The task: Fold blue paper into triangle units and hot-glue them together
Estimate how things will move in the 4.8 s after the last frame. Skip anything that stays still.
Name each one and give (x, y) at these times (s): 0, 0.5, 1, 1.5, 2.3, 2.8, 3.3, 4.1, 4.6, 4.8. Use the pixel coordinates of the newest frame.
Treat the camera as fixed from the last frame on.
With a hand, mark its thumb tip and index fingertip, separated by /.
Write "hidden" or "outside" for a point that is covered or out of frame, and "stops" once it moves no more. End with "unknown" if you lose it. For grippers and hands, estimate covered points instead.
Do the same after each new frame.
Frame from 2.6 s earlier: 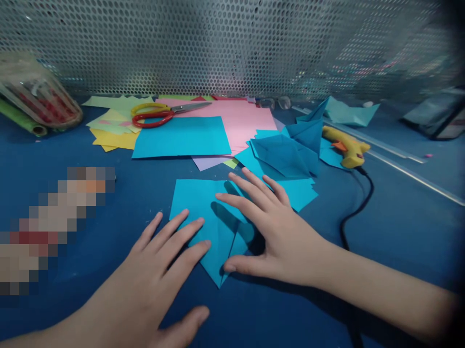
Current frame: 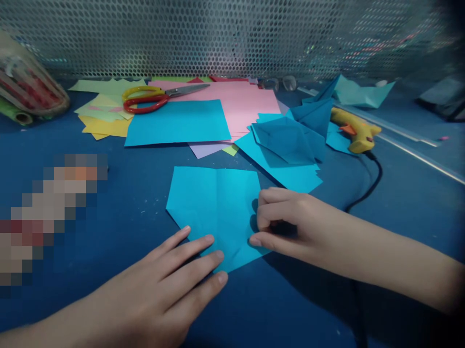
blue paper sheet with folded corners: (217, 213) (217, 213) (217, 213) (217, 212) (216, 212) (215, 212) (214, 212) (222, 248) stops
left hand: (189, 296)/(229, 283) (189, 287)/(232, 288) (200, 293)/(229, 283) (176, 286)/(222, 291) (192, 281)/(219, 284) (190, 298)/(217, 284) (185, 278)/(229, 263) (208, 328)/(231, 302) (207, 328)/(244, 304) (201, 339)/(244, 308)
right hand: (245, 238)/(268, 244) (237, 259)/(266, 242) (236, 257)/(263, 242) (249, 279)/(236, 263) (229, 246)/(227, 241) (214, 256)/(234, 234) (236, 203)/(240, 202) (225, 234)/(223, 184) (228, 224)/(225, 185) (230, 222)/(223, 187)

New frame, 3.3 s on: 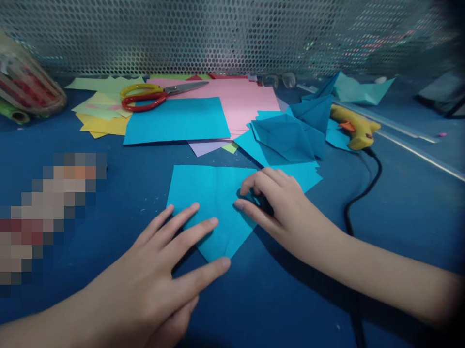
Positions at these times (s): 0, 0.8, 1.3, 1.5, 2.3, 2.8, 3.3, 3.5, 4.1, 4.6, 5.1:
blue paper sheet with folded corners: (214, 210) (222, 245) (223, 244) (223, 244) (223, 244) (223, 245) (223, 247) (222, 249) (221, 251) (217, 254) (217, 256)
left hand: (186, 275)/(230, 260) (209, 325)/(232, 298) (208, 324)/(244, 300) (202, 335)/(245, 304) (198, 341)/(247, 299) (196, 327)/(242, 289) (197, 333)/(246, 294) (205, 338)/(247, 291) (214, 294)/(227, 278) (215, 288)/(215, 279) (193, 280)/(211, 284)
right hand: (236, 201)/(240, 199) (225, 232)/(223, 181) (228, 222)/(225, 183) (230, 219)/(223, 184) (229, 222)/(240, 151) (243, 207)/(234, 168) (240, 208)/(219, 192) (249, 208)/(220, 201) (256, 216)/(241, 227) (242, 232)/(231, 243) (240, 235)/(231, 246)

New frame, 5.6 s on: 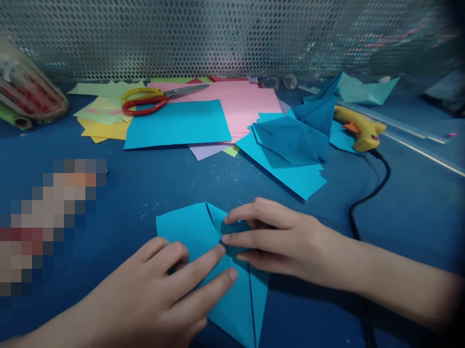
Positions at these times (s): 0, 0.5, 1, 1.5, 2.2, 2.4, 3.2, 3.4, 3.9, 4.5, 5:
left hand: (213, 297)/(230, 280) (215, 306)/(231, 269) (214, 303)/(232, 271) (216, 306)/(232, 272) (217, 309)/(233, 274) (215, 307)/(234, 274) (214, 307)/(235, 271) (214, 301)/(235, 271) (205, 291)/(235, 272) (199, 283)/(234, 273) (197, 306)/(234, 299)
right hand: (241, 250)/(226, 245) (237, 250)/(221, 239) (235, 247)/(209, 219) (235, 247)/(207, 221) (254, 214)/(249, 227) (252, 211)/(243, 220) (264, 207)/(232, 213) (265, 209)/(230, 214) (279, 235)/(246, 249) (254, 273)/(245, 251) (237, 230)/(226, 210)

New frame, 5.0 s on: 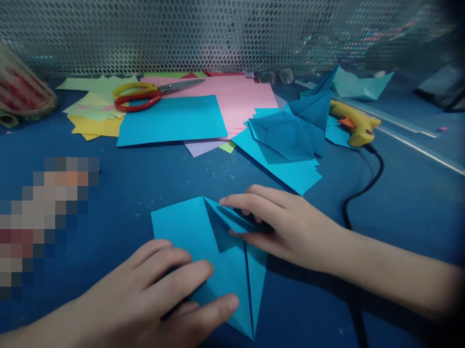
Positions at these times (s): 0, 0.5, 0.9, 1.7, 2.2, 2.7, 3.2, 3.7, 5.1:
blue paper sheet with folded corners: (217, 257) (216, 263) (216, 266) (218, 266) (217, 266) (217, 267) (217, 265) (218, 267) (218, 272)
right hand: (232, 226)/(222, 207) (241, 216)/(217, 201) (244, 208)/(219, 204) (245, 225)/(216, 218) (245, 223)/(212, 219) (242, 223)/(214, 219) (245, 221)/(217, 219) (256, 228)/(226, 221) (234, 220)/(222, 212)

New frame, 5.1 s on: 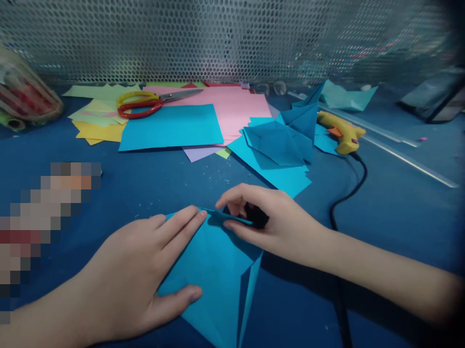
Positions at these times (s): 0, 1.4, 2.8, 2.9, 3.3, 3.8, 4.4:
blue paper sheet with folded corners: (211, 269) (204, 273) (259, 265) (261, 266) (254, 258) (232, 267) (218, 236)
left hand: (201, 271)/(212, 213) (178, 271)/(195, 227) outside/(226, 259) outside/(227, 260) (198, 331)/(225, 257) (174, 254)/(198, 243) (177, 267)/(191, 252)
right hand: (227, 220)/(216, 213) (214, 339)/(183, 285) (232, 217)/(216, 204) (235, 215)/(217, 205) (244, 244)/(230, 208) (266, 223)/(224, 224) (257, 212)/(211, 216)

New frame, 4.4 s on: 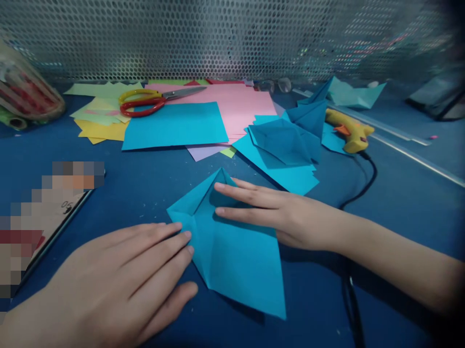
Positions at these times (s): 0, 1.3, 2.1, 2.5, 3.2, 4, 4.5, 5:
blue paper sheet with folded corners: (227, 238) (222, 232) (214, 219) stops
left hand: (185, 270)/(199, 254) (174, 279)/(216, 283) (207, 320)/(218, 282) (203, 330)/(211, 284) (208, 313)/(219, 269) (218, 316)/(218, 281) (208, 322)/(225, 271) (211, 312)/(219, 281)
right hand: (266, 212)/(219, 217) (263, 242)/(256, 248) (228, 221)/(245, 232) (229, 218)/(247, 231) (227, 219)/(247, 231) (230, 217)/(238, 223) (223, 243)/(229, 218) (246, 226)/(234, 210)

